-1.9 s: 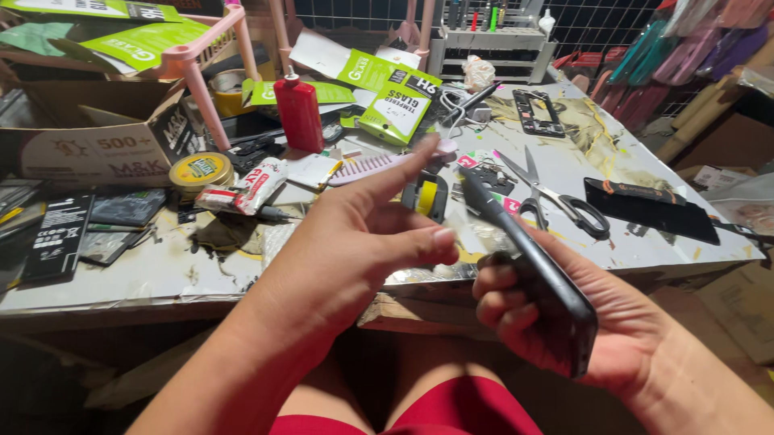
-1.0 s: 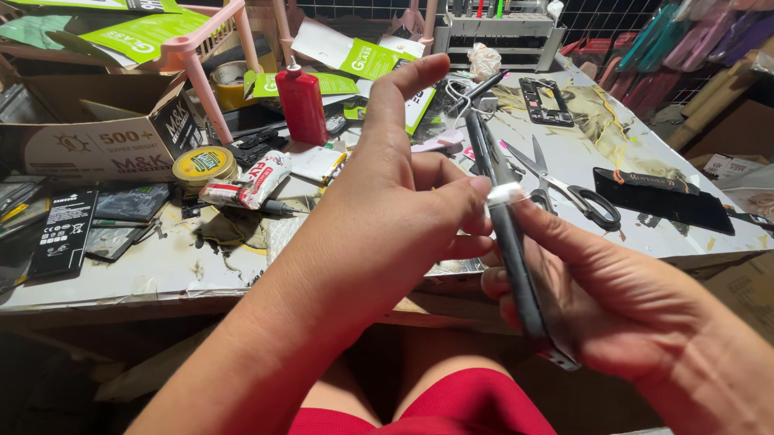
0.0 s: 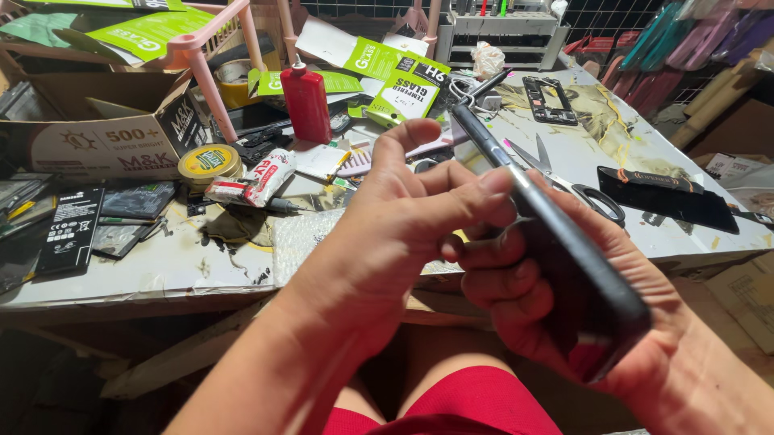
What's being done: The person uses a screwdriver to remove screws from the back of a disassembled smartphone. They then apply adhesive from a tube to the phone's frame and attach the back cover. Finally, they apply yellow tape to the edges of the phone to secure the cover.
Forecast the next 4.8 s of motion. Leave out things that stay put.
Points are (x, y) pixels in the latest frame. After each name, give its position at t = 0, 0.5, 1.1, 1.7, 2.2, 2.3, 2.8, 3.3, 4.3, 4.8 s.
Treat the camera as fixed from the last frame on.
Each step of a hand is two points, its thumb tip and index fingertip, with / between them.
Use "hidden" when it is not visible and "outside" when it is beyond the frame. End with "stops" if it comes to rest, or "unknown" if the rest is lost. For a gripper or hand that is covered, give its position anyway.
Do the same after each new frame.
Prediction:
black smartphone: (550, 242) (564, 215) (577, 177) (542, 207) (548, 217) (565, 209) (480, 220) (483, 226) (570, 154) (568, 153)
black dispenser with yellow tape: (436, 178) (436, 178) hidden hidden hidden hidden (430, 196) (444, 195) (437, 215) (437, 215)
left hand: (492, 182)/(447, 132) (514, 188)/(447, 169) (595, 198)/(590, 207) (546, 183)/(544, 220) (538, 202)/(539, 221) (518, 212)/(512, 227) (429, 193)/(417, 209) (432, 203)/(434, 221) (424, 187)/(414, 188) (491, 140)/(457, 32)
right hand: (540, 172)/(505, 223) (577, 161)/(536, 180) (608, 158)/(558, 141) (553, 163)/(525, 168) (551, 162)/(534, 170) (559, 177)/(552, 176) (465, 232)/(451, 195) (474, 229)/(457, 205) (584, 160)/(570, 158) (592, 144)/(555, 157)

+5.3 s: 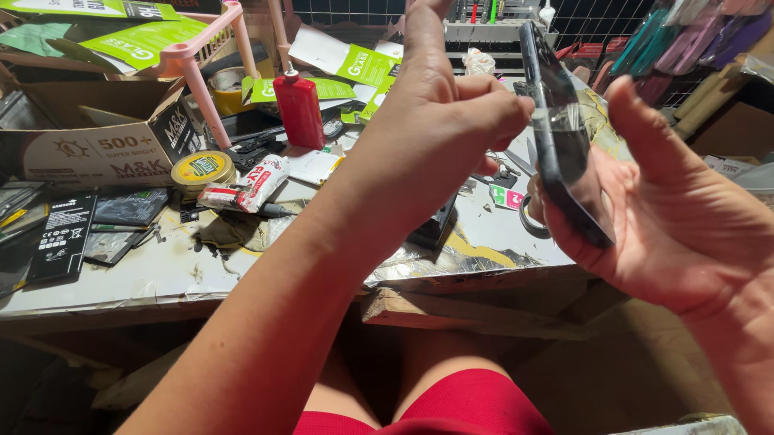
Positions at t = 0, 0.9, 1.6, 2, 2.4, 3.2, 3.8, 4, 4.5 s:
black smartphone: (562, 135) (549, 144) (568, 178) (517, 217) (560, 311) (509, 304) (497, 303) (495, 302) (501, 306)
black dispenser with yellow tape: (433, 225) (433, 225) (433, 225) (433, 225) (433, 225) (430, 208) (421, 201) (414, 199) (408, 202)
left hand: (522, 96)/outside (528, 128)/(466, 68) (555, 201)/(531, 204) (487, 150)/(481, 169) (481, 213)/(500, 224) (418, 186)/(411, 212) (423, 194)/(419, 202) (421, 213)/(422, 225) (413, 237)/(402, 251)
right hand: (620, 94)/(535, 114) (573, 128)/(528, 137) (564, 149)/(537, 169) (624, 185)/(607, 201) (548, 214)/(521, 226) (459, 287)/(458, 246) (436, 297)/(447, 249) (433, 295)/(448, 252) (444, 293)/(443, 245)

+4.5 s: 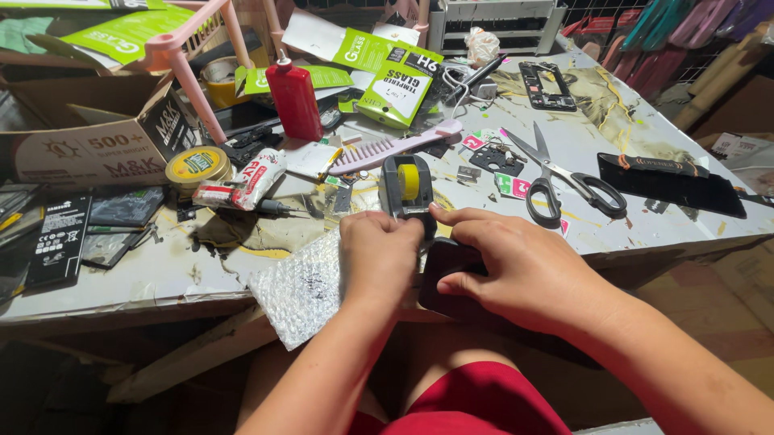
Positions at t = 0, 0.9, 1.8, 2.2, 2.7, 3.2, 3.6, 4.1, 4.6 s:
black smartphone: (508, 300) (549, 362) (539, 345) (536, 338) (514, 341) (459, 334) (484, 320) (488, 310) (486, 309)
bubble wrap pouch: (302, 284) (302, 284) (302, 284) (302, 284) (302, 284) (291, 216) (285, 211) stops
strip of clear yellowish tape: (412, 214) (461, 259) (476, 244) (472, 233) hidden hidden hidden hidden hidden
left hand: (416, 229)/(405, 243) (422, 234)/(436, 136) (449, 244)/(407, 163) (465, 233)/(463, 224) (419, 293)/(435, 298) (290, 229)/(300, 227) (382, 174)/(378, 184) (400, 185)/(383, 200) (389, 211)/(370, 225)
right hand: (448, 287)/(446, 237) (517, 262)/(492, 284) (505, 253)/(477, 292) (495, 236)/(497, 221) (454, 253)/(430, 214) (386, 280)/(382, 234) (403, 276)/(413, 192) (395, 279)/(410, 209) (401, 267)/(413, 206)

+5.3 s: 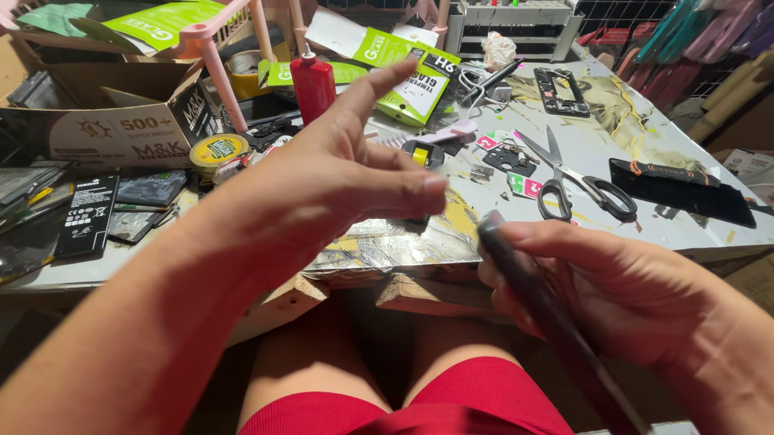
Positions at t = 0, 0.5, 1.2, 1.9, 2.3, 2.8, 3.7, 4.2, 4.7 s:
black smartphone: (559, 329) (539, 314) (555, 277) (512, 275) (495, 279) (499, 283) (567, 239) (548, 256) (632, 270)
black dispenser with yellow tape: (421, 163) (421, 163) (421, 163) (425, 177) (422, 177) (421, 179) (425, 207) stops
strip of clear yellowish tape: (472, 210) (487, 224) (516, 197) hidden hidden hidden hidden hidden hidden
strip of clear yellowish tape: hidden hidden hidden hidden hidden (406, 211) (498, 117) (504, 133) (554, 108)
left hand: (436, 179)/(423, 78) (472, 198)/(438, 60) (496, 197)/(510, 186) (412, 167)/(383, 172) (416, 176)/(389, 186) (401, 221)/(377, 223) (487, 112)/(432, 13) (497, 119)/outside (539, 122)/(447, 57)
right hand: (519, 225)/(495, 254) (525, 192)/(486, 200) (554, 198)/(522, 195) (436, 283)/(434, 183) (415, 293)/(423, 190) (415, 293)/(425, 193) (548, 132)/(517, 162) (540, 133)/(511, 177) (560, 113)/(505, 154)

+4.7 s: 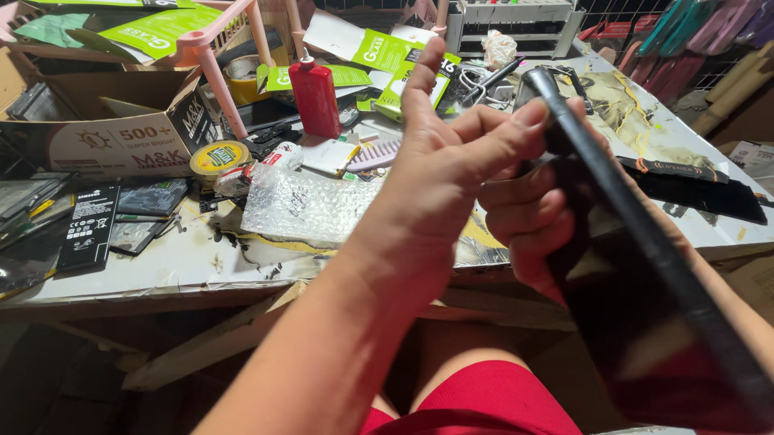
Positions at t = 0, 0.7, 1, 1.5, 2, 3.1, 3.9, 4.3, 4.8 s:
black smartphone: (635, 272) (526, 295) (510, 299) (502, 300) (530, 266) (576, 224) (557, 208) (578, 182) (540, 197)
black dispenser with yellow tape: (421, 210) (421, 210) (419, 180) (420, 180) (424, 214) stops
strip of clear yellowish tape: hidden hidden hidden (408, 200) hidden (512, 118) (528, 118) (545, 98) hidden
left hand: (535, 122)/(440, 55) (401, 176)/(384, 161) (416, 172)/(372, 178) (408, 205)/(386, 216) (407, 190)/(387, 202) (504, 108)/outside (510, 107)/outside (518, 107)/(443, 104) (480, 131)/(462, 121)
right hand: (557, 110)/(502, 154) (474, 272)/(459, 173) (445, 309)/(427, 189) (443, 308)/(428, 204) (507, 191)/(491, 188) (564, 151)/(529, 173) (556, 135)/(524, 154) (577, 100)/(536, 124) (554, 121)/(489, 161)

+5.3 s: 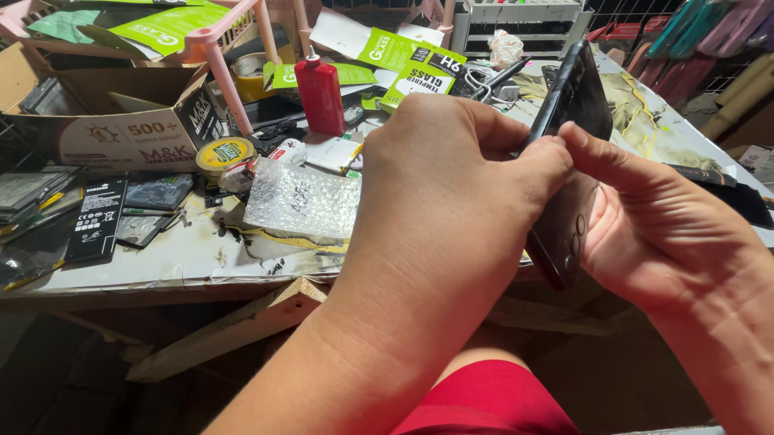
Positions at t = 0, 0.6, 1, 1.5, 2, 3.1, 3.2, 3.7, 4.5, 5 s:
black smartphone: (566, 167) (557, 191) (474, 217) (466, 225) (530, 172) (591, 147) (592, 146) (585, 145) (560, 142) (489, 232)
black dispenser with yellow tape: (430, 209) (430, 209) (422, 172) (423, 170) (431, 207) (431, 207) (431, 207) (431, 207) (431, 207) (437, 203)
strip of clear yellowish tape: hidden hidden hidden (423, 190) (415, 194) (569, 83) (569, 85) (557, 95) hidden hidden
left hand: (560, 140)/(544, 159) (468, 138)/(454, 162) (424, 171)/(407, 191) (413, 187)/(412, 202) (415, 196)/(413, 210) (545, 63)/(515, 8) (550, 74)/outside (545, 76)/outside (532, 175)/(469, 190) (435, 168)/(412, 172)
right hand: (575, 135)/(523, 131) (548, 185)/(543, 158) (452, 232)/(459, 178) (450, 222)/(448, 189) (533, 131)/(513, 135) (632, 76)/(555, 106) (631, 68)/(552, 102) (594, 101)/(557, 125) (578, 143)/(539, 128) (472, 252)/(475, 183)

